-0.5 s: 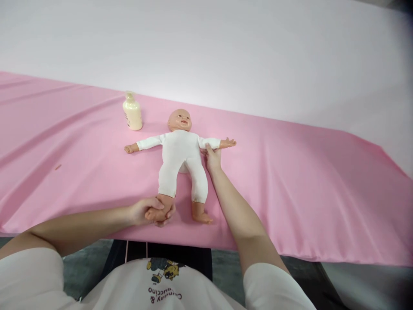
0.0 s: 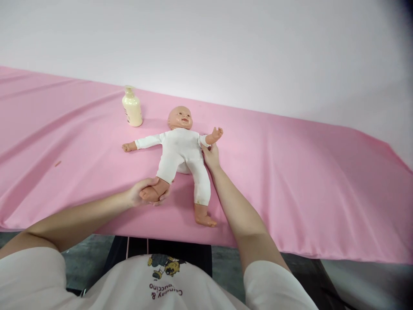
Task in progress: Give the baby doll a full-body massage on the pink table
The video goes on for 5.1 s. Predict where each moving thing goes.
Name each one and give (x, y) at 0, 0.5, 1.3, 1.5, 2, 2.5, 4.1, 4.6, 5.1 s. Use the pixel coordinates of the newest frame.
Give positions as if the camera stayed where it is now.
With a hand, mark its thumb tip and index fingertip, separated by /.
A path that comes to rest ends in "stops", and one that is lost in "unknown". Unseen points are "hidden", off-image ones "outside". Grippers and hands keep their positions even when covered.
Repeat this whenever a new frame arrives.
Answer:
left hand: (161, 179)/(170, 188) (159, 170)/(162, 181) (161, 169)/(165, 179) (164, 171)/(169, 181) (171, 194)/(177, 205) (169, 189)/(177, 196) (166, 179)/(174, 194) (167, 172)/(174, 183) unknown
right hand: (201, 143)/(205, 136) (200, 145)/(204, 135) (198, 149)/(192, 140) (196, 149)/(191, 142) (215, 139)/(213, 137) (208, 141)/(211, 137) (206, 143)/(207, 139) (202, 147)/(197, 142) (212, 140)/(212, 143)

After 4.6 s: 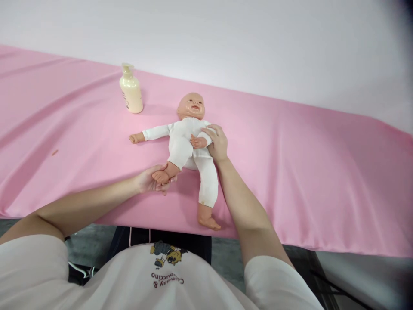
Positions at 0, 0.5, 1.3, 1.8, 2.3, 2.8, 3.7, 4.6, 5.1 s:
right hand: (206, 136)/(201, 130) (218, 128)/(217, 132) (204, 138)/(198, 131) (203, 138)/(204, 126) (209, 133)/(206, 128) (201, 140)/(197, 130) (203, 136)/(202, 128) (216, 130)/(213, 126) (210, 134)/(207, 127)

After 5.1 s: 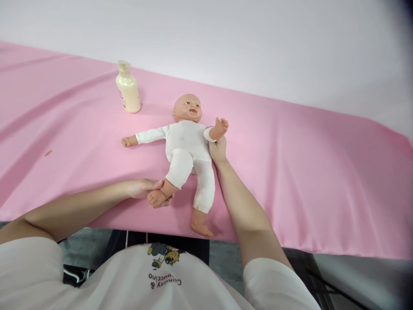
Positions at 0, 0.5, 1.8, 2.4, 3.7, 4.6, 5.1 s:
left hand: (163, 180)/(170, 201) (159, 168)/(171, 186) (160, 178)/(170, 195) (152, 215)/(161, 223) (159, 200)/(164, 215) (160, 212)/(163, 221) unknown
right hand: (208, 135)/(206, 127) (202, 139)/(196, 134) (203, 139)/(201, 131) (212, 129)/(212, 132) (203, 139)/(206, 126) (212, 133)/(211, 127) (198, 142)/(194, 132)

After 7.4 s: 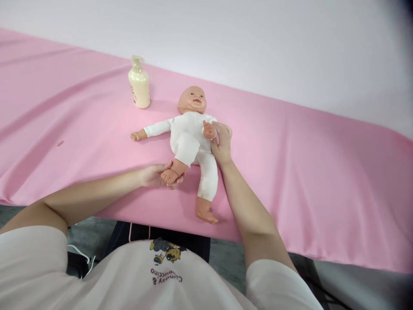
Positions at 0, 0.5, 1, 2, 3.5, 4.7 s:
left hand: (171, 159)/(182, 175) (174, 174)/(183, 190) (170, 173)/(181, 185) (161, 203)/(167, 214) (170, 205)/(176, 212) (171, 182)/(182, 197)
right hand: (212, 136)/(208, 126) (215, 134)/(217, 123) (220, 133)/(223, 122) (224, 130)/(224, 125) (225, 131)/(236, 120) (219, 133)/(223, 121)

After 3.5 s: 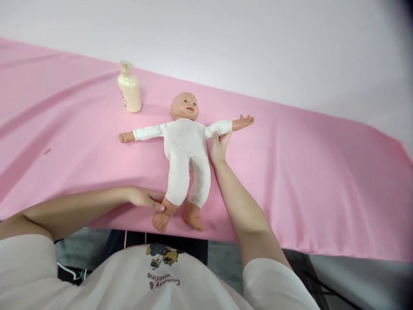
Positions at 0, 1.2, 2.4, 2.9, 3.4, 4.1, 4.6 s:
left hand: (164, 210)/(170, 216) (164, 186)/(175, 201) (167, 168)/(176, 186) (159, 201)/(168, 213) (163, 173)/(177, 188) (161, 201)/(168, 216) unknown
right hand: (216, 132)/(226, 121) (210, 135)/(213, 123) (202, 139)/(198, 133) (215, 133)/(217, 126) (205, 135)/(204, 125) (208, 133)/(209, 127) (194, 143)/(193, 133)

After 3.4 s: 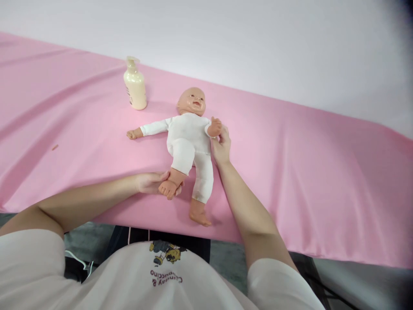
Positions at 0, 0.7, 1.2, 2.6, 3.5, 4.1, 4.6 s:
left hand: (168, 171)/(181, 187) (166, 200)/(172, 215) unknown
right hand: (211, 134)/(210, 123) (214, 131)/(215, 125) (199, 142)/(198, 132) (199, 143)/(198, 134) (199, 143)/(197, 133) (210, 137)/(213, 124) (204, 140)/(205, 128)

